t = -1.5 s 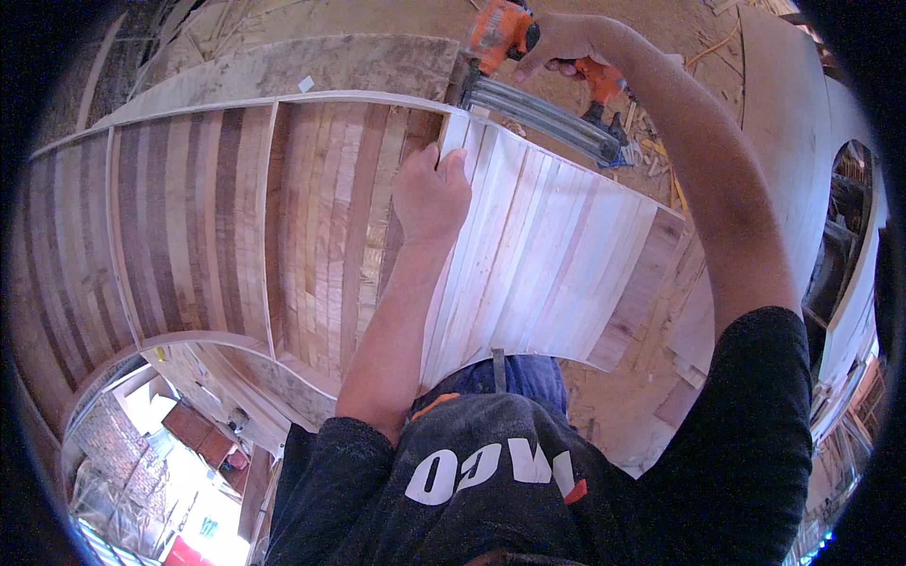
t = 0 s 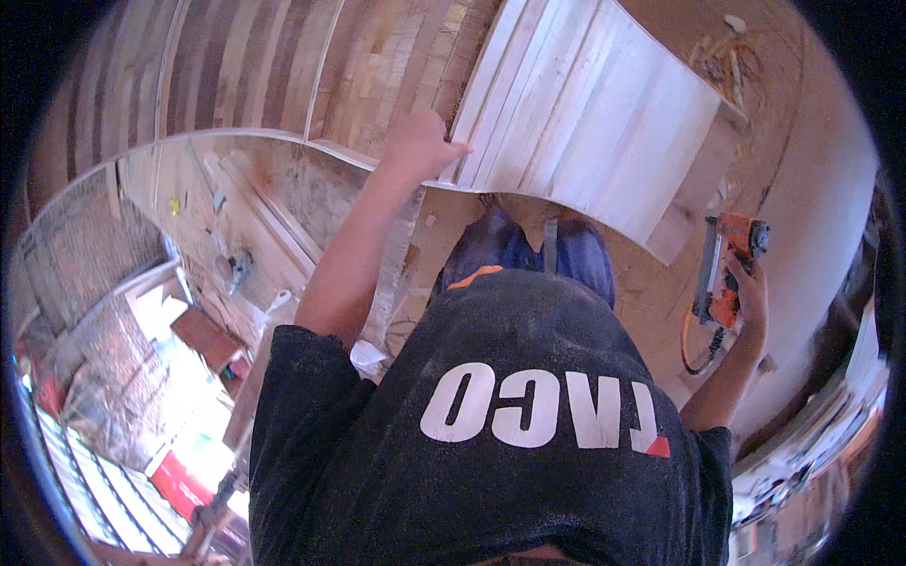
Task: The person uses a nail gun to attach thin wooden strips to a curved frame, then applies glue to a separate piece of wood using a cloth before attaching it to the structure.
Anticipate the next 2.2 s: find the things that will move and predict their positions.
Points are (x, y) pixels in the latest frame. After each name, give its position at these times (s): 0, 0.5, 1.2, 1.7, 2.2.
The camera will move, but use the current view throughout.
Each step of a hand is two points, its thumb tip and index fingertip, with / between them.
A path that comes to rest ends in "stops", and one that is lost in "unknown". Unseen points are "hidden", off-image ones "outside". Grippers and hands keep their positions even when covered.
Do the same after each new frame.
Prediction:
orange pneumatic nail gun: (728, 269) (648, 343) (634, 344) (696, 390) (780, 429)
left hand: (468, 151)/(435, 149) (484, 144)/(457, 140) (469, 142)/(439, 119) (630, 329)/(625, 302) (779, 394)/(772, 405)
right hand: (729, 256)/(730, 252) (653, 336)/(656, 336) (626, 342)/(638, 334) (694, 400)/(698, 386) (788, 453)/(790, 435)

